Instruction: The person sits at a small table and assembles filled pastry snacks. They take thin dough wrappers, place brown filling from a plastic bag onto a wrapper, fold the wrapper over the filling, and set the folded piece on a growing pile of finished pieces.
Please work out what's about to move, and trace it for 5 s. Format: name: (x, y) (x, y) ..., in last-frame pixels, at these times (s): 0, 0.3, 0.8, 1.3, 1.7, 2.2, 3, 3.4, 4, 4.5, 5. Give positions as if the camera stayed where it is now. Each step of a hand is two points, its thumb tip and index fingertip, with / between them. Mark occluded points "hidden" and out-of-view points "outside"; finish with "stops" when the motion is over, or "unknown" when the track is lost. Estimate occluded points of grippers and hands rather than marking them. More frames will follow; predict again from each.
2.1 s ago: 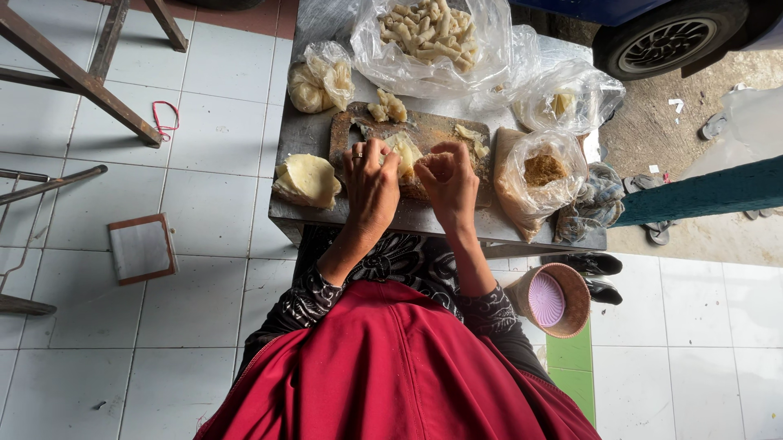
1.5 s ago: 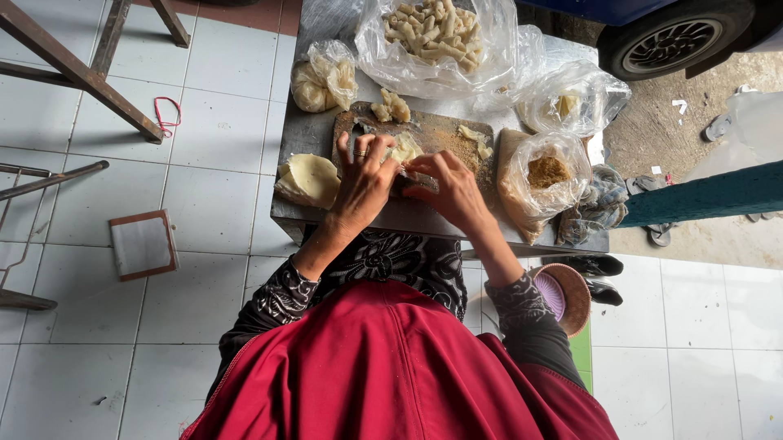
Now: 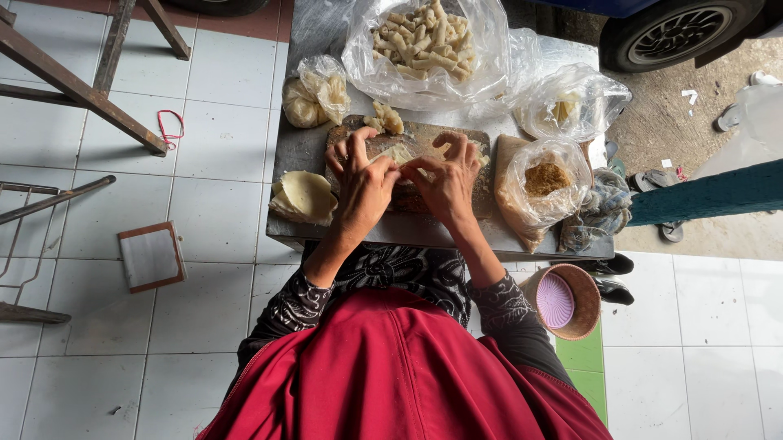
thin pale dough wrapper: (398, 158) (398, 158) (397, 154) (398, 153) (404, 161) (463, 56) hidden hidden hidden hidden hidden
left hand: (397, 175)/(389, 168) (396, 172)/(389, 165) (390, 158)/(387, 150) (380, 162)/(367, 158) (368, 158)/(367, 159) (375, 150)/(375, 144) (369, 144)/(371, 133) (368, 145)/(370, 135) (378, 149)/(377, 139) (393, 146)/(396, 140) (395, 152)/(400, 141)
right hand: (403, 175)/(409, 165) (401, 176)/(406, 164) (403, 165)/(406, 159) (400, 149)/(407, 141) (402, 167)/(407, 154) (450, 35)/(464, 33) (517, 163)/(518, 165) (530, 160)/(535, 157) (387, 158)/(392, 157) (417, 164)/(430, 158) (412, 159)/(423, 151)

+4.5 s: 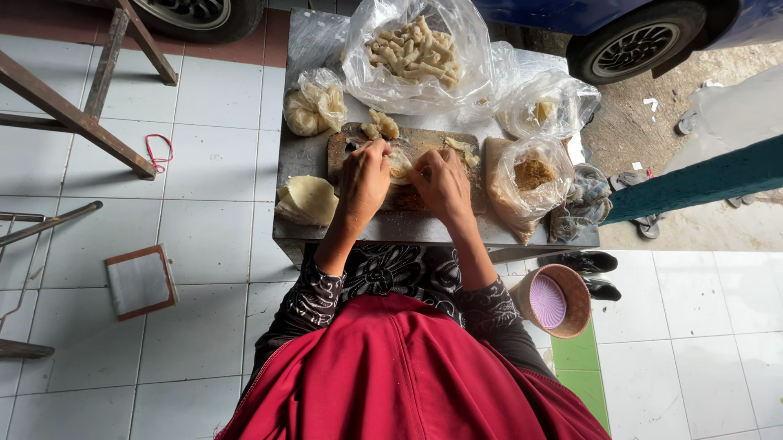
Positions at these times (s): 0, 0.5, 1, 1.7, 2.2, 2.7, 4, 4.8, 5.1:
left hand: (385, 155)/(387, 150) (387, 161)/(391, 150) (382, 168)/(380, 172) (388, 164)/(381, 165) (378, 174)/(382, 167) (381, 172)/(377, 176) (380, 167)/(379, 170) (380, 167)/(382, 168) (384, 173)/(382, 176)
right hand: (409, 171)/(421, 165) (404, 167)/(414, 158) (402, 192)/(404, 175) (398, 172)/(398, 163) (401, 174)/(401, 168) (399, 177)/(403, 166) stops

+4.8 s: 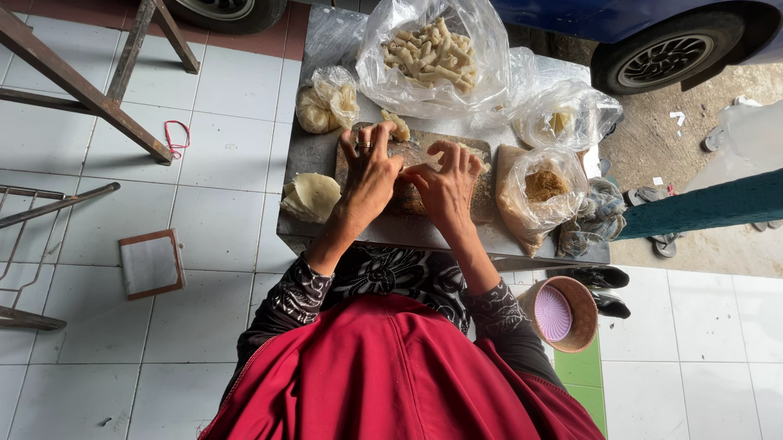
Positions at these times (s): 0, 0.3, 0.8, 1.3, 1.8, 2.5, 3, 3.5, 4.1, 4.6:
thin pale dough wrapper: (405, 170) (405, 171) (413, 170) (447, 167) hidden hidden hidden hidden hidden hidden
thin pale dough wrapper: (314, 194) (314, 194) (314, 194) (314, 194) (325, 191) (439, 176) (440, 179) (394, 190) (395, 185) (350, 170)
speckled triangular dough wrapper: hidden hidden hidden hidden hidden hidden hidden (394, 190) (414, 170) (387, 178)
left hand: (390, 168)/(392, 168) (394, 173)/(393, 176) (396, 163)/(396, 163) (298, 173)/(297, 163) (314, 182)/(307, 178) (292, 184)/(270, 160) (322, 189)/(311, 165) (387, 184)/(390, 180) (378, 181)/(381, 180) (318, 165)/(321, 164)
right hand: (406, 181)/(408, 171) (406, 180)/(411, 169) (407, 174)/(413, 160) (426, 174)/(429, 164) (439, 100)/(428, 81) (454, 165)/(445, 159) (440, 180)/(436, 173) (407, 173)/(409, 157) (431, 169)/(425, 168) (377, 200)/(380, 179)

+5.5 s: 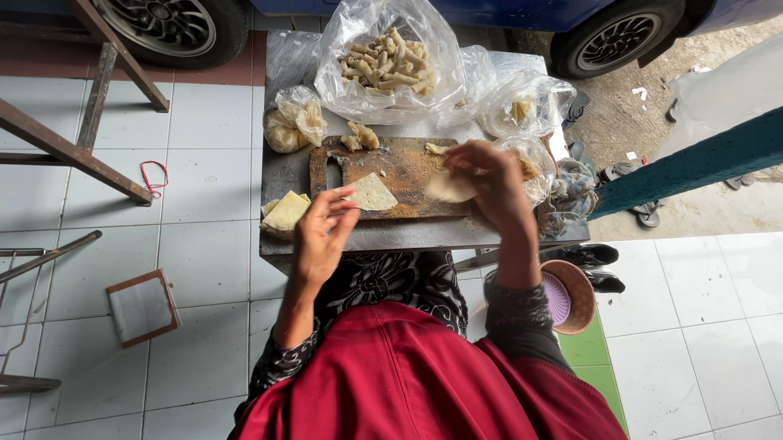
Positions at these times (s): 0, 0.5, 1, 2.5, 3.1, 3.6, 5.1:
thin pale dough wrapper: (450, 185) (454, 165) (399, 220) (375, 196) stops
left hand: (355, 211)/(350, 192) (320, 214)/(317, 189) (390, 213)/(389, 200) (364, 209)/(355, 207) (375, 216)/(365, 206) (373, 215)/(362, 213) (347, 197)/(344, 200)
right hand: (454, 168)/(448, 159) (469, 145)/(464, 128) (405, 211)/(399, 188) (392, 146)/(359, 140) (411, 175)/(373, 179) (418, 188)/(395, 181) (398, 180)/(410, 170)

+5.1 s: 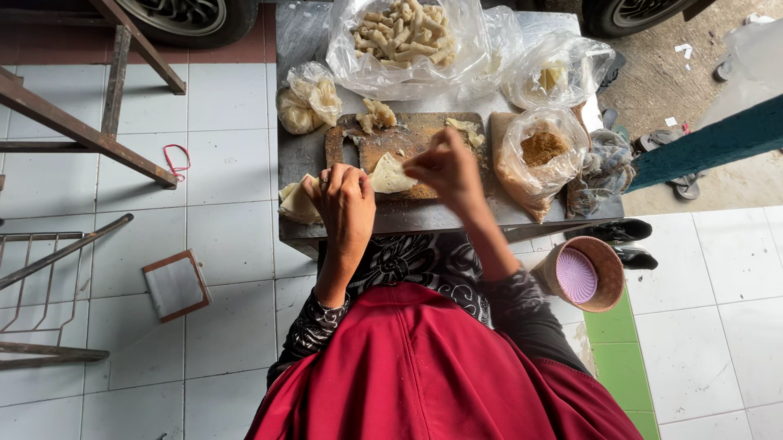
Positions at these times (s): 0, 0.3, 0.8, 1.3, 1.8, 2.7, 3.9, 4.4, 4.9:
thin pale dough wrapper: (391, 176) (387, 171) (394, 173) (395, 173) (390, 169) (387, 165) (391, 166) (392, 164) (388, 160)
left hand: (365, 176)/(362, 180) (367, 179)/(363, 179) (379, 176)/(378, 167) (386, 183)/(385, 174) (383, 183)/(381, 180) (381, 172)/(375, 174) (389, 182)/(382, 176) (389, 173)/(381, 171) (344, 162)/(334, 145)
right hand: (416, 157)/(429, 146) (388, 185)/(389, 181) (414, 181)/(426, 157) (414, 175)/(432, 153) (399, 179)/(420, 155) (391, 176)/(396, 168) (392, 180)/(397, 170) (396, 174)/(399, 166) (395, 152)/(398, 144)

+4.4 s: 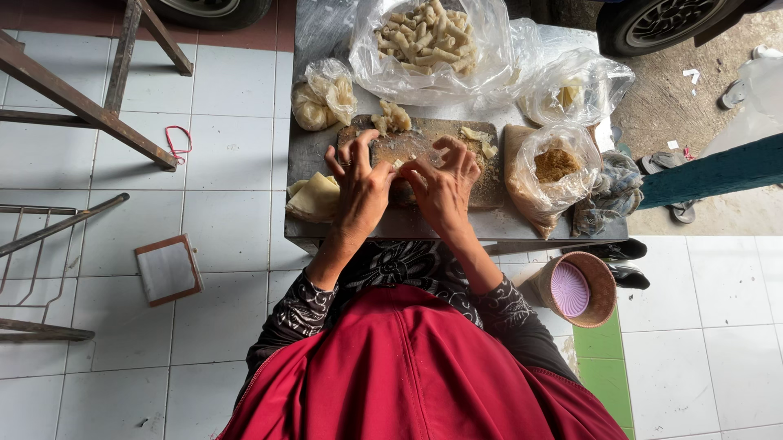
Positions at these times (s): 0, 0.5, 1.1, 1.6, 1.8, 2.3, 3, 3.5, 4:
thin pale dough wrapper: (399, 166) (395, 162) (404, 151) (446, 125) (470, 55) hidden hidden hidden hidden
pale yellow dough wrapper: (314, 194) (314, 194) (314, 194) (314, 194) (314, 194) (328, 201) (436, 156) (419, 182) (398, 182)
left hand: (395, 174)/(388, 172) (352, 161)/(344, 143) (309, 185)/(305, 177) (318, 188)/(309, 181) (318, 190)/(312, 185) (319, 192)/(316, 184) (315, 184)/(309, 174) (394, 190)/(398, 177) (380, 189)/(393, 182)
right hand: (403, 176)/(406, 168) (403, 154)/(406, 147) (403, 158)/(405, 150) (435, 136)/(437, 129) (473, 66)/(468, 46) (351, 202)/(337, 137) (438, 149)/(449, 120) (422, 170)/(428, 137) (403, 184)/(402, 170)

